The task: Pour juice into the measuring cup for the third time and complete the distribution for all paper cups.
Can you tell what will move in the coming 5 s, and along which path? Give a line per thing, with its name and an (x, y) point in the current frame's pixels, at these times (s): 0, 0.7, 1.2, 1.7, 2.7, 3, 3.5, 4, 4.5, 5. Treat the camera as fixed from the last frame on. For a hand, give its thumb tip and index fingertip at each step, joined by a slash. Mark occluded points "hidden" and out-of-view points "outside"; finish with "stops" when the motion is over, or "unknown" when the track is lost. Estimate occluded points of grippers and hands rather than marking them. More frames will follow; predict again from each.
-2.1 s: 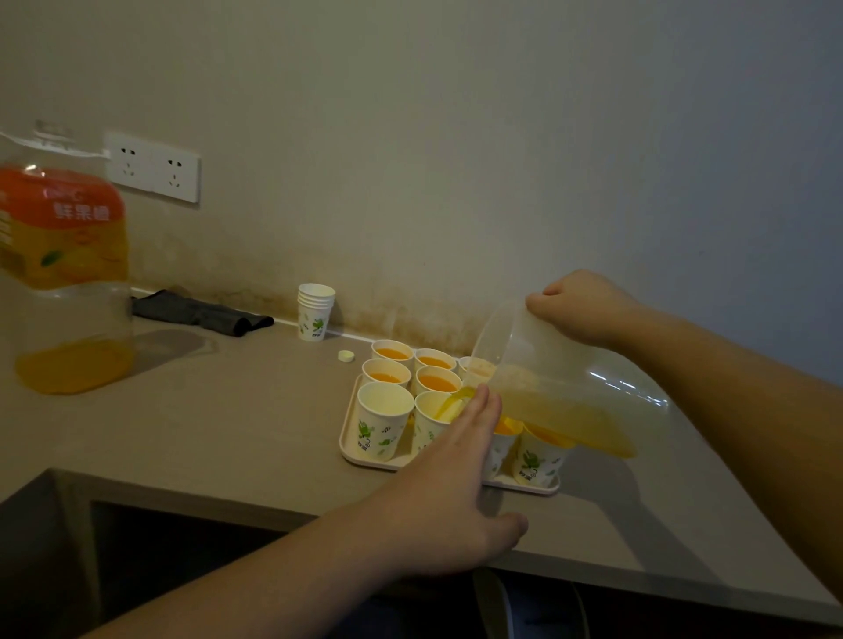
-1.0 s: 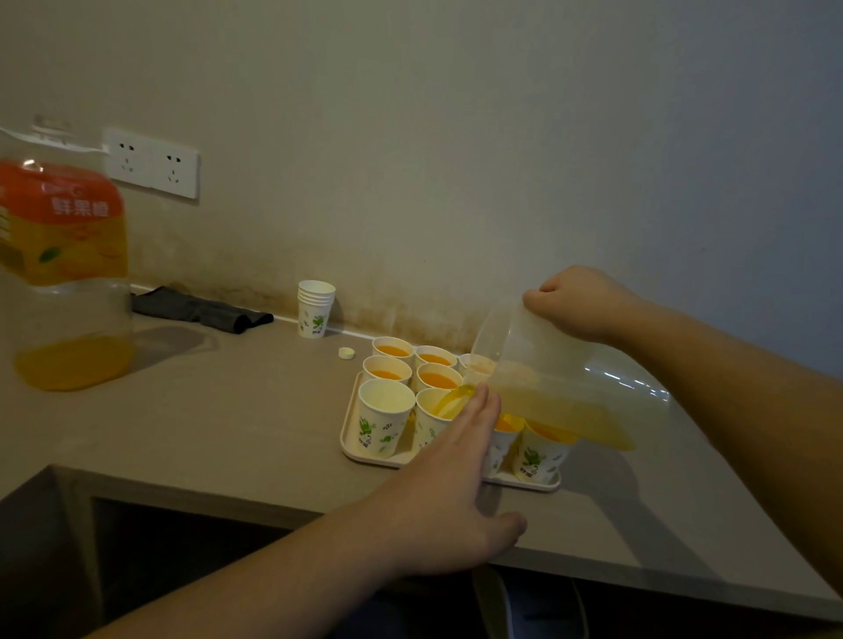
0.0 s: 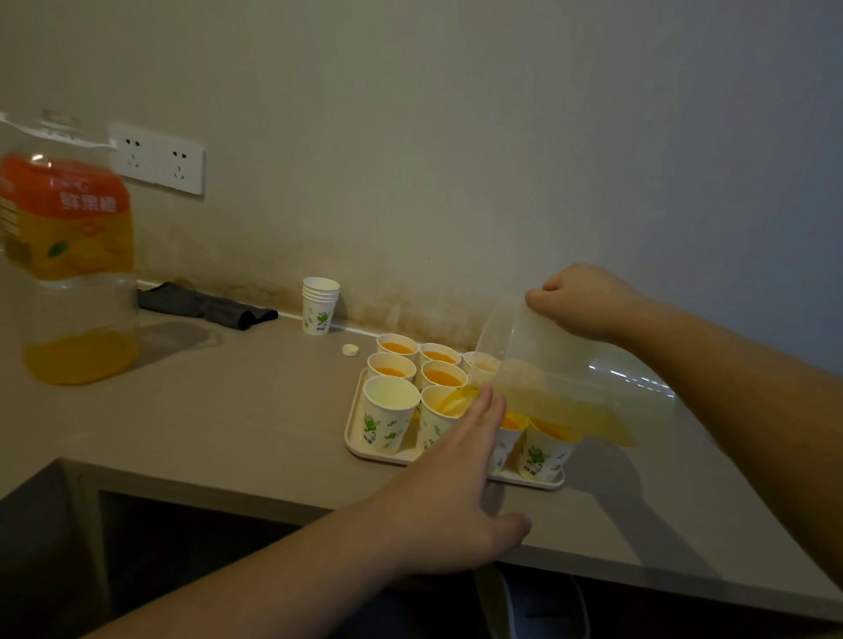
translucent plastic measuring jug: (573, 372) (574, 370) (574, 368) (571, 367) (561, 356) (561, 358) (572, 345) (437, 269) (229, 287) (190, 322)
left hand: (537, 521)/(505, 380) (539, 520)/(507, 379) (539, 520)/(507, 379) (538, 522)/(506, 380) (530, 525)/(499, 383) (530, 520)/(499, 378) (538, 442)/(523, 315) (407, 261)/(408, 151) (202, 262)/(147, 167) (86, 291)/outside
right hand: (533, 290)/(559, 318) (533, 289)/(557, 319) (531, 286)/(551, 312) (527, 286)/(550, 314) (510, 282)/(538, 311) (519, 282)/(543, 307) (582, 256)/(592, 286) (500, 209)/(508, 225) (297, 229)/(300, 256) (256, 272)/(237, 293)

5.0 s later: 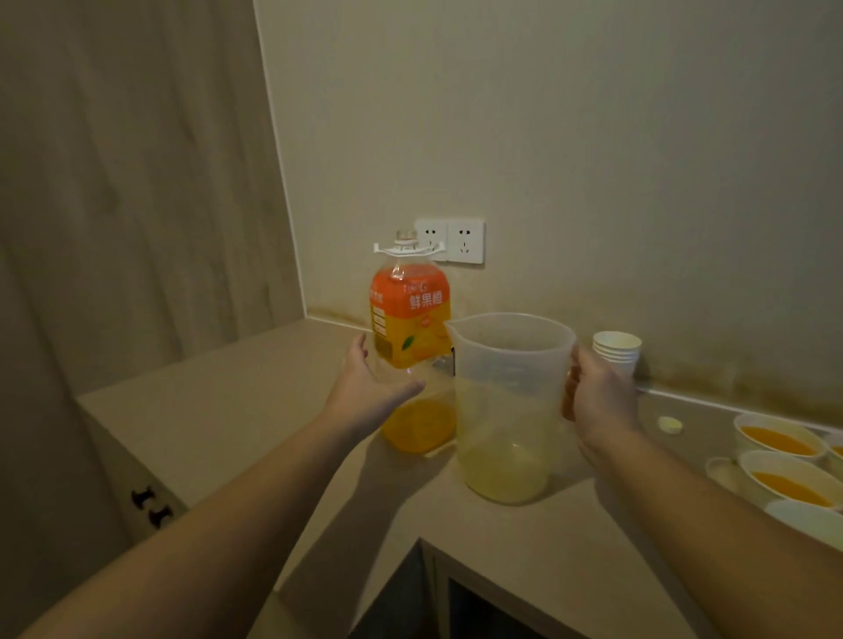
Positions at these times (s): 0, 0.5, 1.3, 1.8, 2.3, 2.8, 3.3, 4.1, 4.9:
large orange-labelled juice bottle: (414, 348) (414, 348) (339, 298) (348, 301) (345, 292) (341, 284) (341, 283) (346, 274) (351, 267)
left hand: (427, 378)/(362, 328) (439, 363)/(393, 334) (344, 342)/(328, 257) (349, 332)/(346, 254) (339, 315)/(349, 246) (331, 312)/(355, 241) (333, 309)/(356, 241) (334, 296)/(364, 234) (337, 283)/(374, 224)
right hand: (569, 346)/(556, 375) (573, 344)/(556, 382) (579, 354)/(555, 390) stops

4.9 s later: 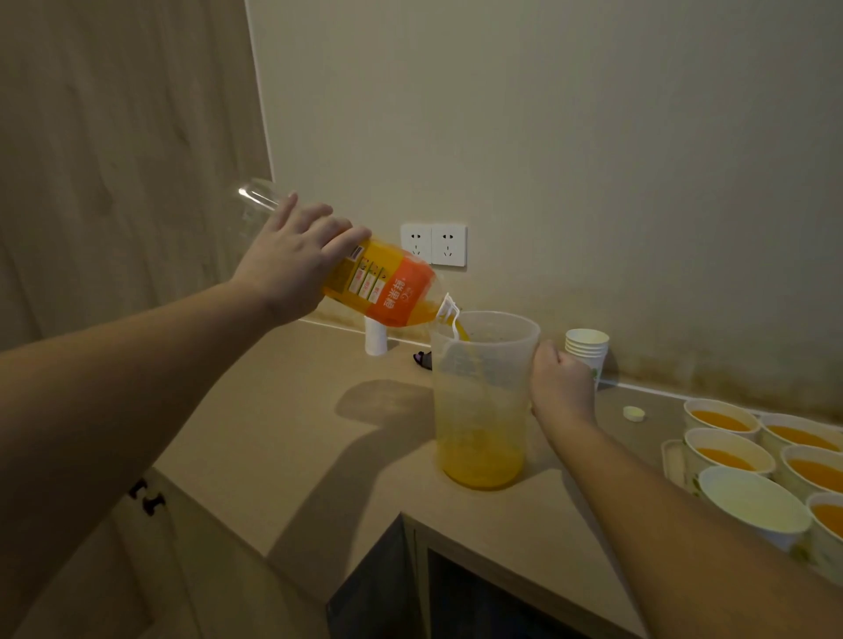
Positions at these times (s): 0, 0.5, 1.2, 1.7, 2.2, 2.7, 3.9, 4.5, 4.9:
large orange-labelled juice bottle: (340, 264) (340, 262) (343, 253) (345, 247) (348, 243) (352, 235) (404, 210) stops
left hand: (327, 279)/(360, 225) (328, 278)/(363, 224) (331, 271)/(371, 220) (332, 265)/(376, 216) (335, 261)/(381, 213) (340, 255)/(390, 210) (381, 230)/(452, 211) (393, 225)/(461, 209) (387, 232)/(457, 207)

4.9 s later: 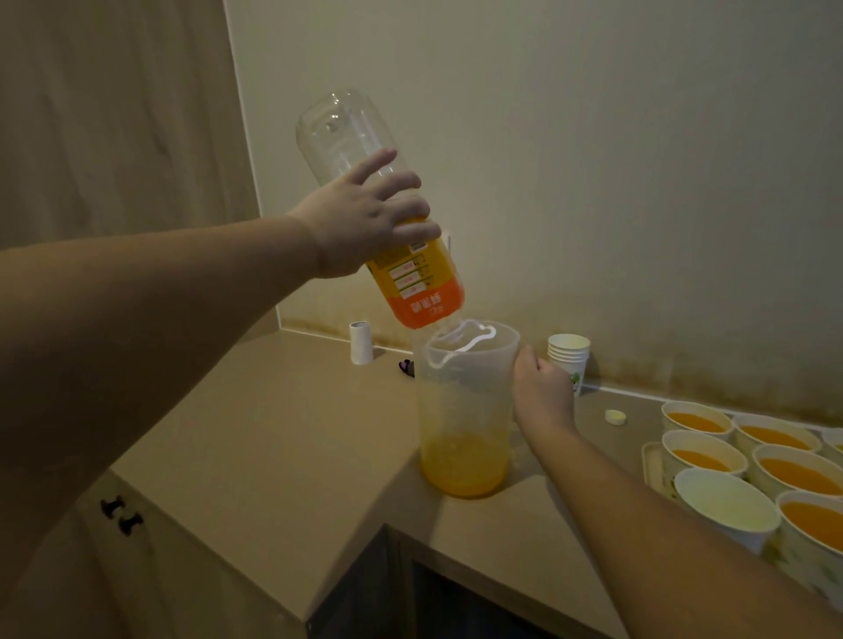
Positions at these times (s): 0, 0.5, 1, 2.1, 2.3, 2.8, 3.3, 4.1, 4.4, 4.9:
translucent plastic measuring jug: (466, 407) (467, 408) (466, 406) (465, 406) (462, 407) (676, 308) outside outside outside outside
large orange-labelled juice bottle: (385, 221) (373, 231) (373, 280) (359, 357) stops
left hand: (366, 242)/(435, 217) (361, 256)/(424, 221) (371, 311)/(372, 239) (380, 372)/(313, 321) (415, 400)/(391, 334) (657, 415)/(659, 303) outside outside outside outside
right hand: (528, 347)/(505, 382) (527, 349)/(506, 383) (530, 347)/(507, 381) (525, 351)/(510, 378) (520, 350)/(511, 374) (768, 178)/(784, 202) outside outside outside outside

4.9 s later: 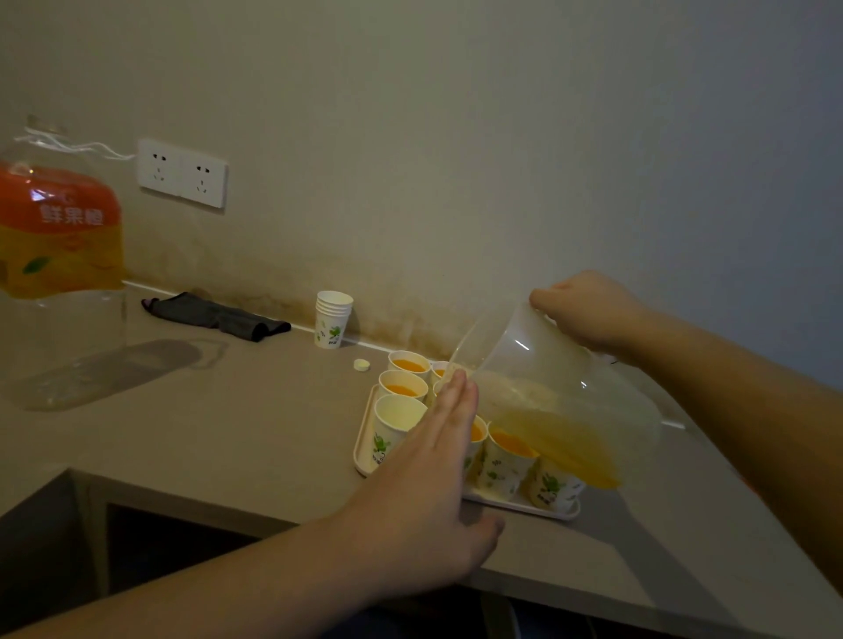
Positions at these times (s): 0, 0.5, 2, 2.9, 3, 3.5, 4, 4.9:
translucent plastic measuring jug: (556, 394) (543, 393) (534, 386) (537, 385) (537, 385) (536, 385) (536, 381) (534, 377)
left hand: (515, 512)/(475, 365) (502, 512)/(460, 371) (493, 523)/(449, 384) (493, 522)/(450, 385) (494, 523)/(450, 386) stops
right hand: (539, 297)/(559, 313) (519, 299)/(543, 310) (493, 298)/(520, 325) (490, 294)/(508, 320) (491, 295)/(512, 320) (490, 295)/(511, 320) (488, 296)/(510, 324) (484, 293)/(504, 319)

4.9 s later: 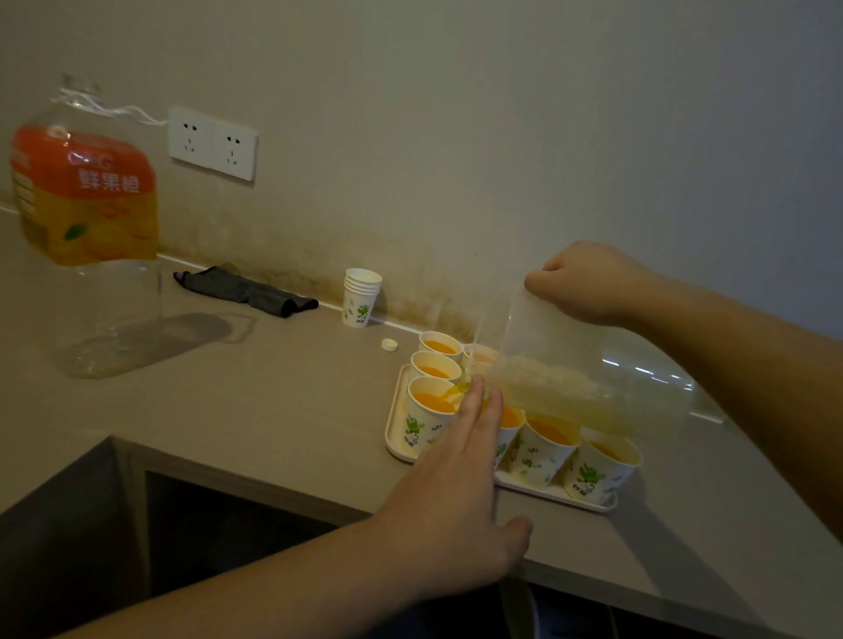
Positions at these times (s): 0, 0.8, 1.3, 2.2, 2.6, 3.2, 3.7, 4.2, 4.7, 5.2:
translucent plastic measuring jug: (585, 364) (582, 362) (584, 366) (729, 402) (748, 427) (730, 413) (714, 403) (707, 398) (703, 401) (643, 356)
left hand: (541, 518)/(499, 373) (541, 521)/(501, 377) (540, 486)/(516, 351) (668, 525)/(646, 377) (699, 571)/(670, 409) (688, 574)/(654, 417) (674, 577)/(636, 418) (671, 572)/(634, 417) (669, 550)/(636, 400) (618, 468)/(591, 340)
right hand: (530, 272)/(549, 302) (528, 271)/(555, 304) (563, 272)/(576, 294) (698, 305)/(727, 332) (709, 328)/(732, 363) (680, 323)/(709, 358) (656, 317)/(695, 350) (648, 313)/(680, 346) (666, 315)/(692, 344) (630, 277)/(647, 297)

